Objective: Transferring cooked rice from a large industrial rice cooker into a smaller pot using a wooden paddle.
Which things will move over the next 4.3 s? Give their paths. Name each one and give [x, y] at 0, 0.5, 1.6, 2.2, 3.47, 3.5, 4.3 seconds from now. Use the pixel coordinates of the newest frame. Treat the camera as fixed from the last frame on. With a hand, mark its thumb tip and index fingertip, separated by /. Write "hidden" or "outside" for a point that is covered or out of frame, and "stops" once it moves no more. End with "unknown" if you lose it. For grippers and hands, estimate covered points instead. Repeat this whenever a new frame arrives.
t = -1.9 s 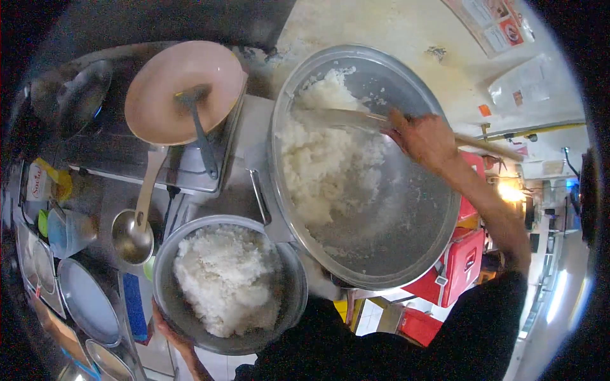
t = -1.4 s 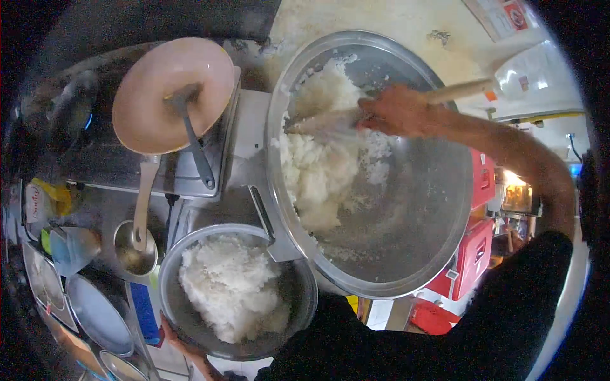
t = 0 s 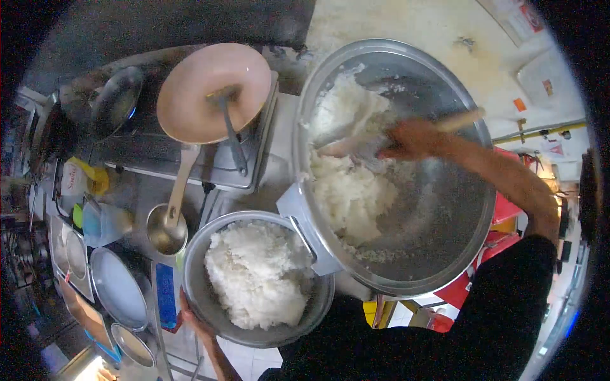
wooden rice paddle: [386, 140] [396, 201] [477, 194] [319, 289] [319, 328] [323, 328] [463, 320]
small clump of rice: hidden hidden hidden hidden [260, 179] [260, 179] [286, 175]
left hand: [183, 313]/[180, 288] [184, 313]/[186, 284] [180, 294]/[188, 273] [183, 318]/[188, 291] [194, 309]/[194, 301] [190, 305]/[188, 297] [283, 175]/[286, 168]
right hand: [382, 158]/[398, 144] [394, 215]/[403, 215] [475, 212]/[470, 212] [343, 302]/[322, 285] [344, 345]/[340, 332] [343, 345]/[339, 332] [432, 363]/[438, 349]

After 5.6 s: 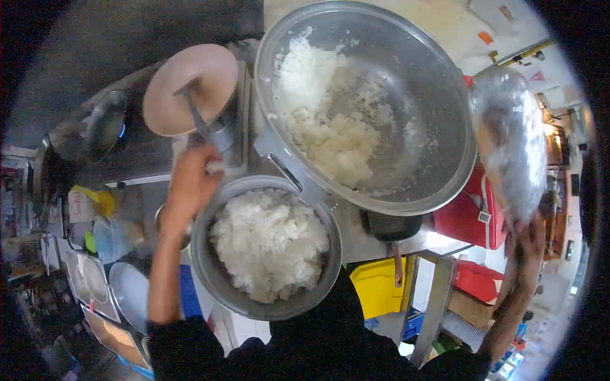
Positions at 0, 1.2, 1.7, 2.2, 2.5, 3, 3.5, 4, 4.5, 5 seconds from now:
wooden rice paddle: [515, 171] [413, 138] [431, 103] [417, 83] [401, 91] [417, 162] [371, 142] [370, 133] [406, 115] [447, 157]
left hand: [216, 176]/[215, 157] [216, 311]/[216, 307] [197, 292]/[210, 283] [192, 314]/[195, 311] [184, 286]/[187, 273] [196, 279]/[192, 276] [201, 282]/[198, 277] [198, 273]/[195, 269] [198, 294]/[188, 289] [198, 294]/[201, 288]
right hand: [518, 227]/[522, 211] [429, 122]/[422, 109] [434, 107]/[439, 96] [422, 88]/[437, 76] [411, 98]/[418, 79] [413, 167]/[425, 160] [352, 141]/[384, 159] [361, 136]/[382, 144] [408, 114]/[416, 133] [458, 153]/[458, 162]

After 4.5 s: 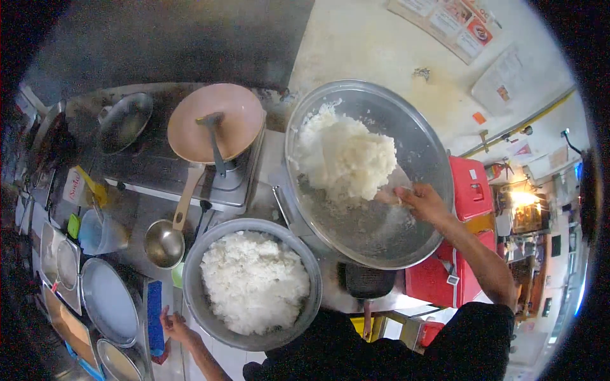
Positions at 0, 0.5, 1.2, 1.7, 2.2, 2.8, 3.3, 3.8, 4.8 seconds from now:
wooden rice paddle: [396, 190] [423, 226] [295, 281] [248, 287] [235, 277] [319, 294] [429, 154] [376, 106] [372, 188]
left hand: [175, 313]/[165, 306] [175, 313]/[178, 309] [222, 327]/[234, 316] [239, 334]/[239, 326] [241, 365]/[236, 369] [240, 354]/[241, 351] [164, 308]/[177, 293] [178, 323]/[188, 307] [179, 307]/[187, 298]
right hand: [398, 190]/[401, 205] [433, 223]/[433, 231] [318, 297]/[301, 276] [226, 298]/[207, 280] [229, 291]/[216, 274] [351, 343]/[337, 334] [446, 166]/[445, 149] [382, 107]/[383, 95] [394, 201]/[383, 186]

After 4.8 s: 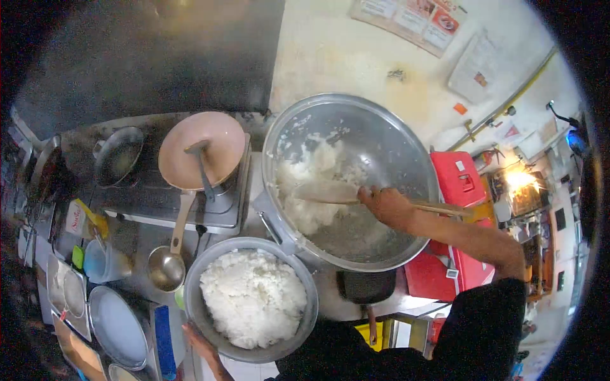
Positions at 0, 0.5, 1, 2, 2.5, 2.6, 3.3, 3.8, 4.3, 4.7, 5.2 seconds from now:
wooden rice paddle: [355, 195] [395, 155] [349, 146] [361, 190] [411, 189] [406, 201] [293, 301] [267, 339] [307, 317] [412, 187] [382, 192]
left hand: [184, 327]/[192, 319] [187, 334]/[188, 325] [184, 342]/[191, 336] [186, 333]/[193, 325] [189, 323]/[195, 313] [185, 323]/[194, 311] [191, 334]/[201, 313] [186, 344]/[199, 317] [185, 341]/[193, 317] [178, 333]/[183, 312] [171, 327]/[181, 316]
right hand: [377, 205]/[365, 192] [394, 158]/[405, 151] [347, 152]/[366, 145] [361, 202]/[371, 191] [411, 193]/[409, 180] [406, 209]/[403, 200] [321, 319]/[299, 299] [298, 346]/[268, 336] [337, 339]/[328, 329] [427, 202]/[427, 185] [392, 200]/[398, 184]

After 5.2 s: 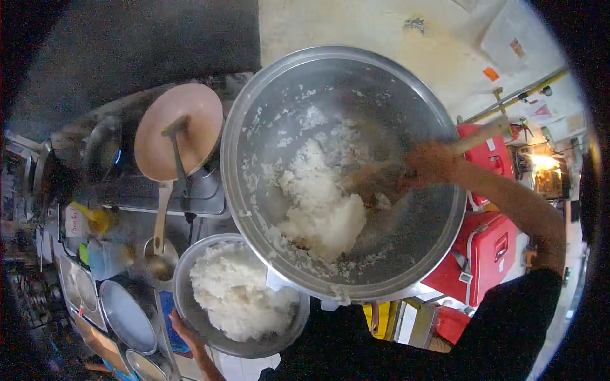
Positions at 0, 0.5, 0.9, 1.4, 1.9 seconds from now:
wooden rice paddle: [396, 174] [371, 209] [338, 172] [379, 166] [387, 281]
right hand: [407, 187]/[416, 164] [363, 219]/[388, 215] [339, 178]/[367, 178] [379, 174]/[395, 178] [384, 288]/[397, 264]

